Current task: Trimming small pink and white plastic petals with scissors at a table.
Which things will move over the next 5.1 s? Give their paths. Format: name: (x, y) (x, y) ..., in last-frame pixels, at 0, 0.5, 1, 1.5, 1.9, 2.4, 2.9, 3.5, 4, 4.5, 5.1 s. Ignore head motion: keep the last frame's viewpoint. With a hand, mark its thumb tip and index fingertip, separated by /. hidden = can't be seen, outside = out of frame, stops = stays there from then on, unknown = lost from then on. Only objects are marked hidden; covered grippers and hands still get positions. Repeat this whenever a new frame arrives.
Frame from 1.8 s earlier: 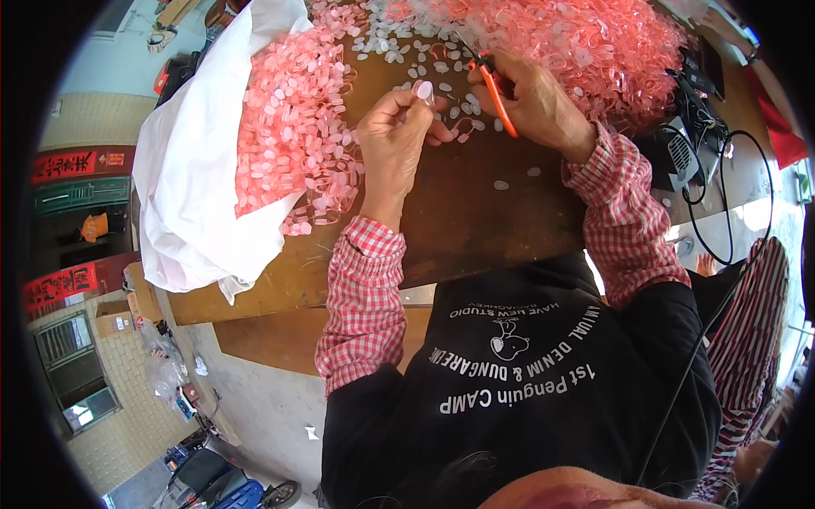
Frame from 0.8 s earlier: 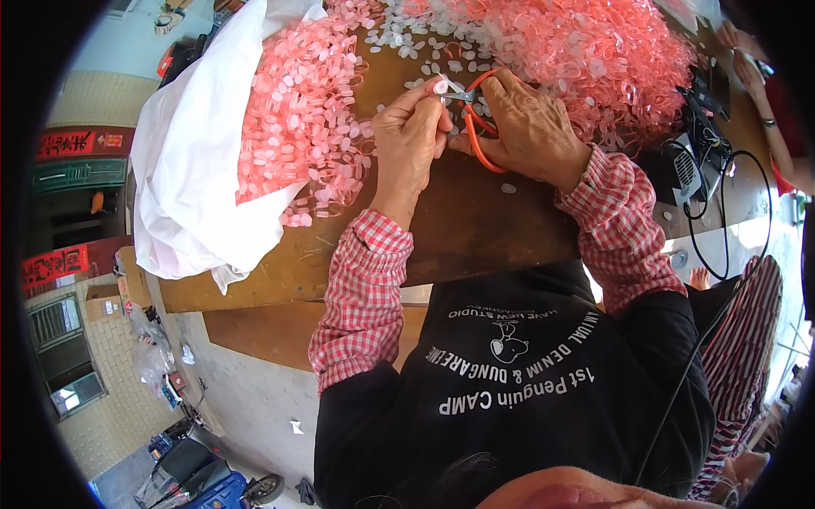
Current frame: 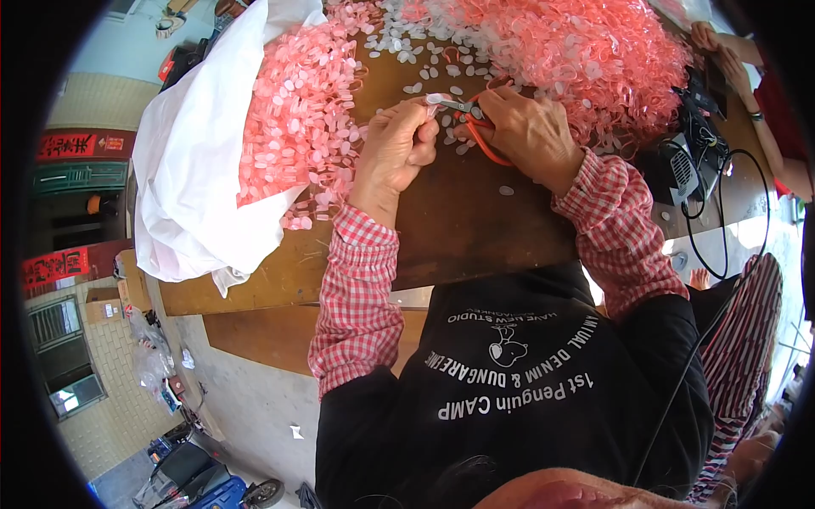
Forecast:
orange-handled scissors: (476, 122) (483, 114) (471, 104) (538, 56) (516, 70) (499, 98) (494, 94) (485, 111) (483, 120) (497, 109) (492, 94)
pink plastic petal piece: hidden hidden hidden hidden (466, 126) (462, 103) (443, 82) (453, 82) (448, 86) (443, 81) (473, 94)
left hand: (424, 107)/(442, 98) (428, 103)/(432, 94) (459, 119)/(457, 110) (468, 99)/(472, 79) (466, 131)/(460, 117) (462, 110)/(458, 99) (449, 104)/(447, 98) (450, 102)/(446, 96) (441, 103)/(439, 94) (432, 92)/(436, 90) (464, 105)/(464, 92)
right hand: (462, 127)/(497, 115) (467, 120)/(492, 112) (468, 111)/(480, 94) (537, 60)/(548, 54) (505, 74)/(524, 68) (477, 110)/(472, 92) (484, 118)/(496, 72) (472, 142)/(494, 87) (468, 135)/(500, 104) (472, 109)/(492, 104) (482, 99)/(481, 88)

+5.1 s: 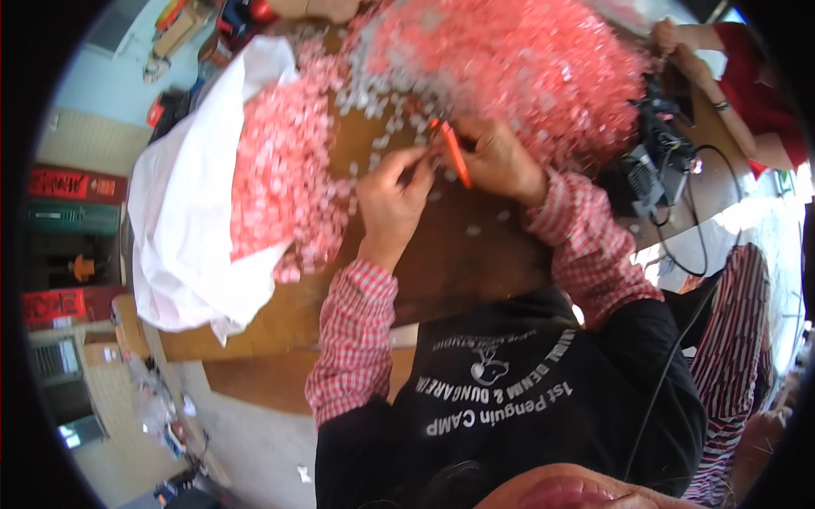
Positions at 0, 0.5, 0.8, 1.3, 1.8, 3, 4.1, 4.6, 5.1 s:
orange-handled scissors: (451, 145) (455, 147) (471, 132) (452, 145) (450, 162) (459, 152) (473, 133) (465, 156) (466, 163)
pink plastic petal piece: hidden (453, 29) (408, 80) (410, 137) (415, 140) (434, 149) hidden hidden hidden
pink plastic petal piece: hidden hidden hidden hidden hidden hidden (437, 143) (423, 166) (437, 166)
left hand: (424, 161)/(423, 148) (450, 31)/(448, 30) (399, 87)/(397, 84) (404, 149)/(406, 139) (406, 151)/(411, 141) (434, 166)/(429, 153) (356, 203)/(350, 189) (423, 175)/(423, 151) (418, 178)/(424, 170)
right hand: (442, 152)/(440, 141) (451, 147)/(467, 142) (453, 143)/(462, 124) (436, 167)/(443, 125) (439, 195)/(452, 139) (445, 155)/(443, 141) (458, 151)/(477, 128) (435, 171)/(440, 158) (442, 179)/(442, 154)

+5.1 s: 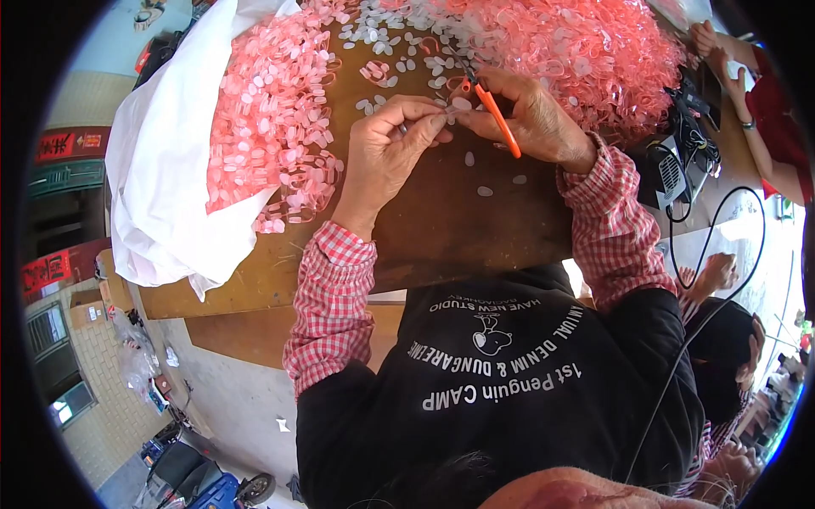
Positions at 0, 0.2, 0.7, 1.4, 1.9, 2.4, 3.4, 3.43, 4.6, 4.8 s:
orange-handled scissors: (492, 109) (478, 98) (465, 107) (466, 114) (472, 119) (472, 123) (474, 103) (475, 103) (457, 111) (453, 114)
pink plastic petal piece: (456, 108) (423, 86) (430, 82) (431, 86) (432, 90) (428, 99) (450, 104) (451, 104) hidden hidden
left hand: (435, 117)/(442, 110) (421, 107)/(422, 103) (429, 104)/(427, 99) (419, 104)/(421, 101) (414, 104)/(416, 104) (410, 105)/(413, 104) (444, 113)/(447, 105) (447, 116)/(449, 108) (416, 100)/(426, 91) (416, 99)/(429, 99)
right hand: (462, 123)/(464, 96) (463, 125)/(479, 75) (456, 136)/(479, 84) (452, 131)/(484, 95) (455, 126)/(491, 106) (455, 129)/(500, 121) (461, 107)/(464, 87) (462, 106)/(464, 88) (443, 136)/(470, 92) (449, 128)/(469, 95)

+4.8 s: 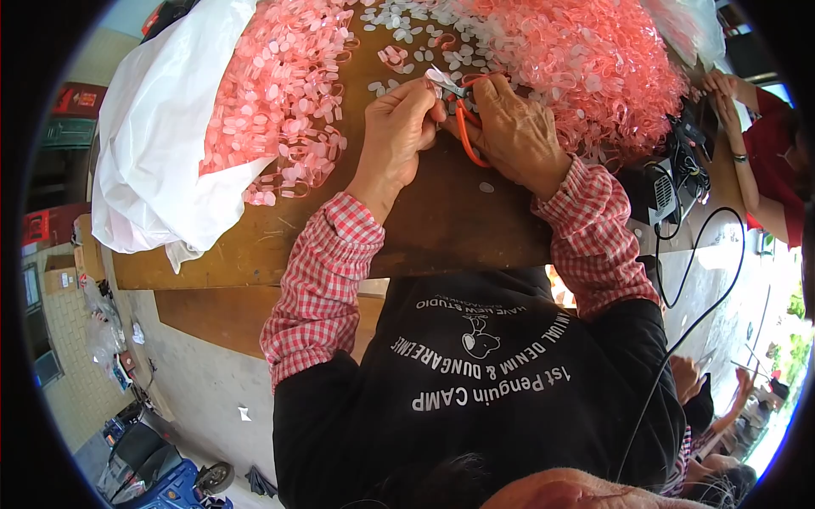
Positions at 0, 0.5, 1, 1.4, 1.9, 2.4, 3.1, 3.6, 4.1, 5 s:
orange-handled scissors: (463, 109) (465, 115) (489, 92) (479, 97) (495, 98) (483, 107) (520, 93) (539, 85) (515, 91) (481, 96)
pink plastic petal piece: (434, 76) (436, 77) (453, 87) hidden hidden hidden hidden hidden hidden hidden
pink plastic petal piece: (392, 55) (392, 55) (392, 55) (392, 55) (392, 55) (409, 43) (472, 88) (445, 84) (468, 100) (449, 56)
pink U-shaped petal piece: hidden hidden hidden hidden hidden hidden (472, 86) (484, 70) (458, 180) (493, 226)
left hand: (430, 89)/(443, 90) (432, 89)/(440, 101) (440, 100)/(442, 77) (451, 106)/(462, 93) (442, 96)/(435, 83) (405, 56)/(402, 43) (458, 101)/(462, 66) (440, 95)/(450, 70) (455, 102)/(461, 87) (444, 78)/(440, 69)
right hand: (457, 122)/(483, 93) (466, 114)/(487, 103) (463, 104)/(472, 88) (472, 101)/(473, 80) (480, 109)/(513, 91) (464, 122)/(491, 89) (478, 94)/(474, 87) (494, 85)/(492, 82) (472, 110)/(466, 102) (459, 128)/(495, 83)

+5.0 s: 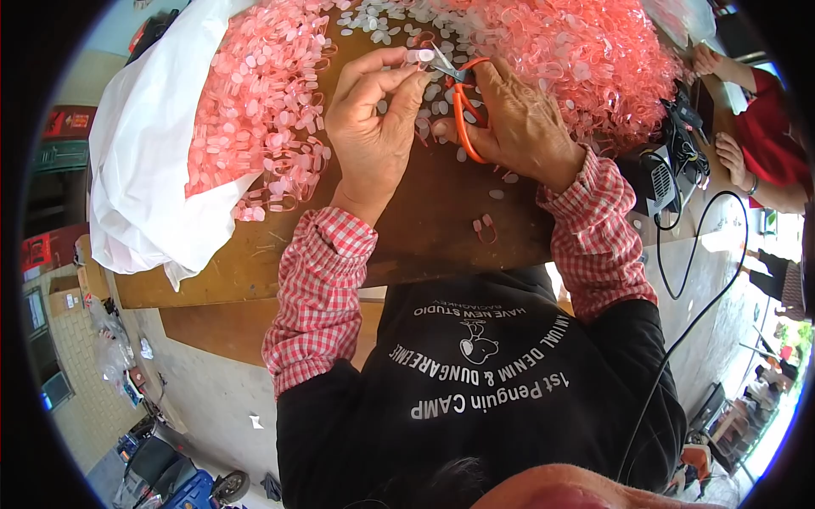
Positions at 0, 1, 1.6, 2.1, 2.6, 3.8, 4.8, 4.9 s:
orange-handled scissors: (462, 94) (465, 100) (465, 109) (464, 108) (465, 109) (474, 86) (485, 84) (468, 90)
pink plastic petal piece: (422, 56) (433, 65) (430, 71) (429, 75) (431, 79) (444, 88) hidden hidden
left hand: (420, 79)/(417, 70) (419, 74)/(418, 73) (416, 77)/(418, 73) (413, 79)/(418, 77) (413, 82)/(416, 78) (432, 89)/(437, 81) (397, 76)/(400, 67) (395, 77)/(400, 68)
right hand: (442, 129)/(476, 79) (446, 122)/(485, 85) (451, 114)/(487, 101) (450, 110)/(486, 97) (450, 111)/(489, 101) (450, 94)/(461, 70) (467, 88)/(485, 75) (453, 106)/(483, 81)

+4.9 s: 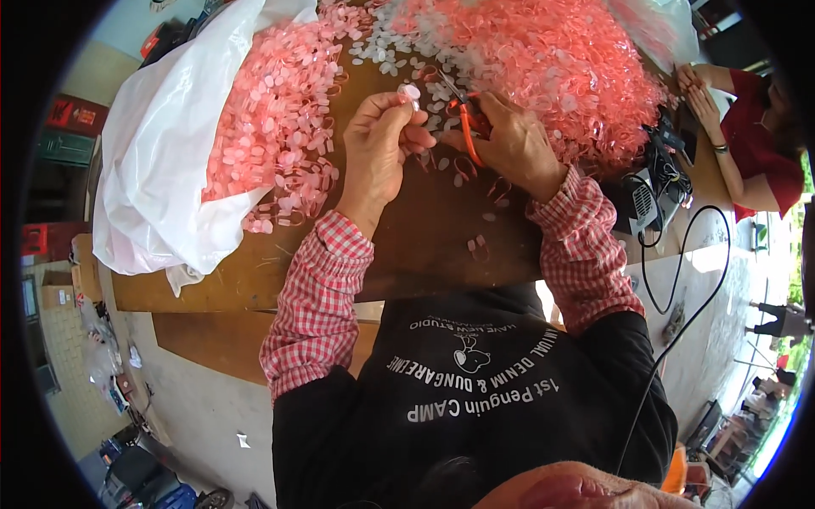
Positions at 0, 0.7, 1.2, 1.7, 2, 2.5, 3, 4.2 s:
orange-handled scissors: (466, 120) (450, 128) (452, 133) (456, 133) (458, 134) (477, 108) (500, 102) (473, 139)
pink plastic petal piece: (409, 94) (424, 95) (423, 93) (432, 95) (431, 95) (441, 108) hidden hidden
left hand: (402, 106)/(406, 97) (422, 107)/(429, 97) (418, 105)/(427, 98) (427, 106)/(437, 104) (426, 108)/(435, 102) (434, 125)/(438, 94) (430, 111)/(438, 95) (447, 157)/(457, 140)
right hand: (452, 134)/(480, 112) (431, 153)/(468, 116) (431, 154)/(470, 118) (433, 150)/(474, 128) (439, 139)/(479, 135) (454, 118)/(459, 102) (481, 96)/(490, 92) (467, 133)/(481, 123)

